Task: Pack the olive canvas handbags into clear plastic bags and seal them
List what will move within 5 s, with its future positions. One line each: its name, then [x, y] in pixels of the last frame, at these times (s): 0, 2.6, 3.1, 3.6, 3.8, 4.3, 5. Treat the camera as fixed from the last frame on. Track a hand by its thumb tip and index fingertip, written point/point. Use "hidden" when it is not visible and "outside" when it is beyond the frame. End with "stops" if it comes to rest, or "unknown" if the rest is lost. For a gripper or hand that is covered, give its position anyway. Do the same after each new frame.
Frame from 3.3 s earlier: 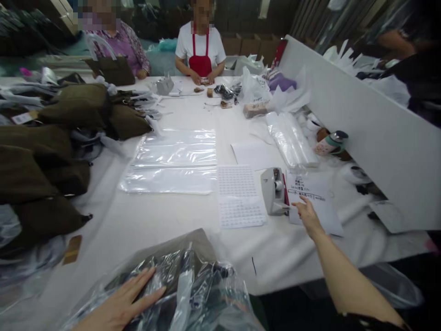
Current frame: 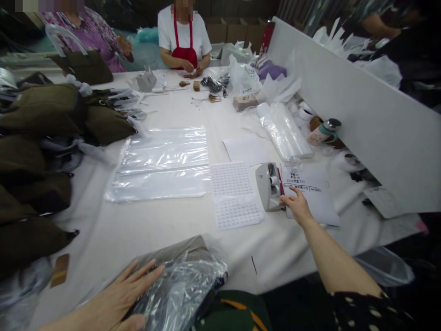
olive canvas handbag with white-wrapped handles: [12, 198] [12, 198] [14, 197] [152, 229] [201, 248] [196, 268] [201, 227]
left hand: [140, 322]/[160, 272] outside outside unknown

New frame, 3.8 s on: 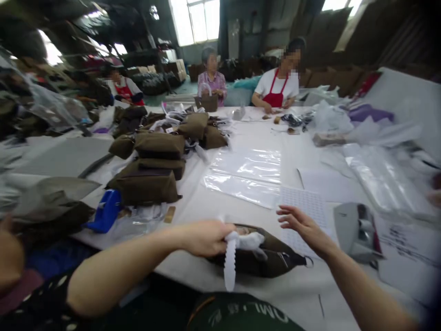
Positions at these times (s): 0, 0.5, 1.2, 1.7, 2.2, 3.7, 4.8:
olive canvas handbag with white-wrapped handles: [258, 253] [248, 269] [253, 236] [255, 238] [268, 236] [242, 237] [254, 239]
piece of clear tape: hidden hidden hidden hidden hidden [402, 255] [287, 231]
left hand: [229, 249]/[236, 249] [240, 258]/[246, 258] [227, 217]/[226, 209] [228, 226]/[225, 222] [230, 219]/[227, 218] [238, 217]/[234, 216] [239, 217]/[237, 215]
right hand: [286, 219]/[279, 212] [259, 286]/[248, 281] [279, 234]/[284, 223] [257, 236]/[264, 227] [232, 221]/[236, 225] [409, 251]/[406, 255] [288, 230]/[290, 237]

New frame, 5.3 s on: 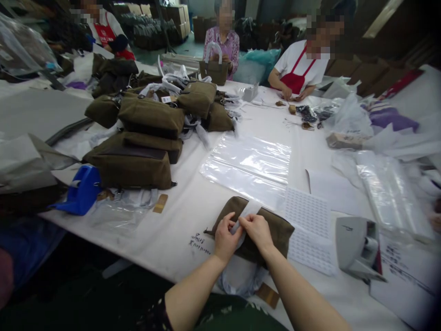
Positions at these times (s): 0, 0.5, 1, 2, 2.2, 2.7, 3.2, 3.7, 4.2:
olive canvas handbag with white-wrapped handles: [258, 230] [255, 232] [260, 235] [259, 232] [257, 231] [245, 256] [243, 251] [250, 245] [255, 213]
left hand: [241, 226]/[235, 214] [239, 225]/[238, 218] [235, 220]/[229, 207] [236, 216]/[228, 203] [235, 212]/[226, 202] [217, 256]/[209, 234] [246, 252]/[251, 231] [236, 244]/[242, 230] [240, 178]/[238, 178]
right hand: [242, 219]/[244, 227] [243, 221]/[254, 216] [285, 287]/[291, 281] [282, 233]/[282, 233] [273, 219]/[276, 211] [264, 251]/[267, 236] [249, 245]/[251, 228] [257, 247]/[257, 231] [259, 192]/[258, 187]

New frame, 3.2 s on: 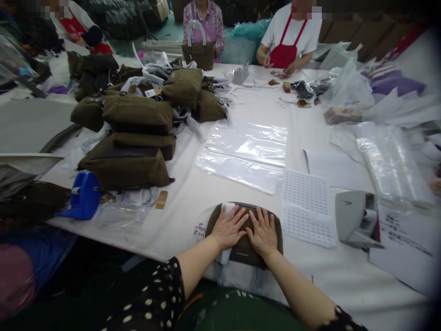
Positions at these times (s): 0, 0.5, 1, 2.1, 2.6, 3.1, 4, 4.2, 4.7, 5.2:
olive canvas handbag with white-wrapped handles: [245, 235] [250, 229] [252, 199] [252, 199] [252, 199] [252, 199] [252, 199] [252, 199] [252, 199] [251, 208]
clear plastic bag: [245, 156] [245, 156] [248, 150] [248, 152] [249, 152] [247, 152] [249, 150] [247, 154] [251, 163] [250, 176]
left hand: [248, 236]/[250, 217] [236, 230]/[241, 217] [237, 167]/[235, 166] [232, 169]/[230, 167] [235, 146]/[232, 148] [235, 149]/[233, 152] [230, 158]/[223, 154] [225, 174]/[219, 173] [211, 173]/[210, 175] unknown
right hand: [250, 229]/[252, 214] [258, 231]/[257, 215] [257, 178]/[256, 174] [263, 175]/[262, 173] [268, 158]/[267, 159] [276, 174]/[271, 174] [283, 173]/[293, 172] [281, 189]/[289, 194] [298, 192]/[292, 192] unknown

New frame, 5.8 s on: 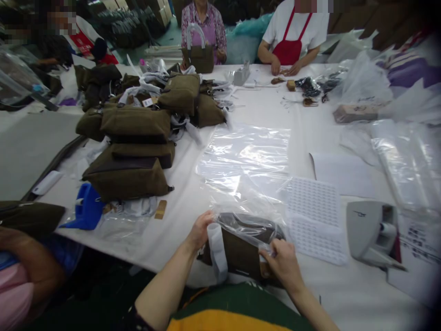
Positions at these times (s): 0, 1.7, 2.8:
olive canvas handbag with white-wrapped handles: [243, 248] [248, 287] outside
clear plastic bag: [247, 211] [247, 298] outside
left hand: [214, 218]/[211, 223] outside [141, 281]/[160, 254]

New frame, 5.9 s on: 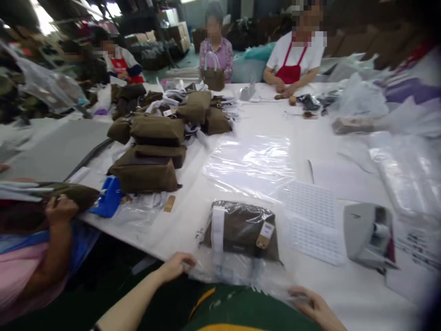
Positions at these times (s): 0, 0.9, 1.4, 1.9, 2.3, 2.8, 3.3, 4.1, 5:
olive canvas handbag with white-wrapped handles: [241, 234] [241, 234] [241, 234] [241, 234] [241, 234] [241, 234] [251, 230] [253, 229] [257, 232]
clear plastic bag: [241, 250] [254, 251] [254, 251] [254, 251] [254, 251] [254, 251] [250, 244] [251, 242] [253, 245]
sheet of small white labels: [314, 221] [317, 209] [320, 207] [320, 209] [317, 207] [310, 213] stops
small white sticker: hidden hidden hidden hidden [325, 224] [316, 221] [225, 202] [224, 203] hidden
left hand: [185, 264]/[195, 261] [305, 218]/[304, 213] [320, 225]/[322, 222] [321, 224]/[319, 225] [323, 224]/[318, 224] [285, 180]/[288, 175] [218, 219]/[220, 208] [215, 214]/[215, 206] [226, 229]/[221, 210]
right hand: [305, 304]/[300, 294] [332, 239]/[329, 233] [325, 228]/[324, 227] [325, 227]/[321, 228] [323, 227]/[320, 231] [319, 219]/[314, 225] [226, 201]/[231, 206] [221, 196]/[229, 199] [218, 205]/[220, 209]

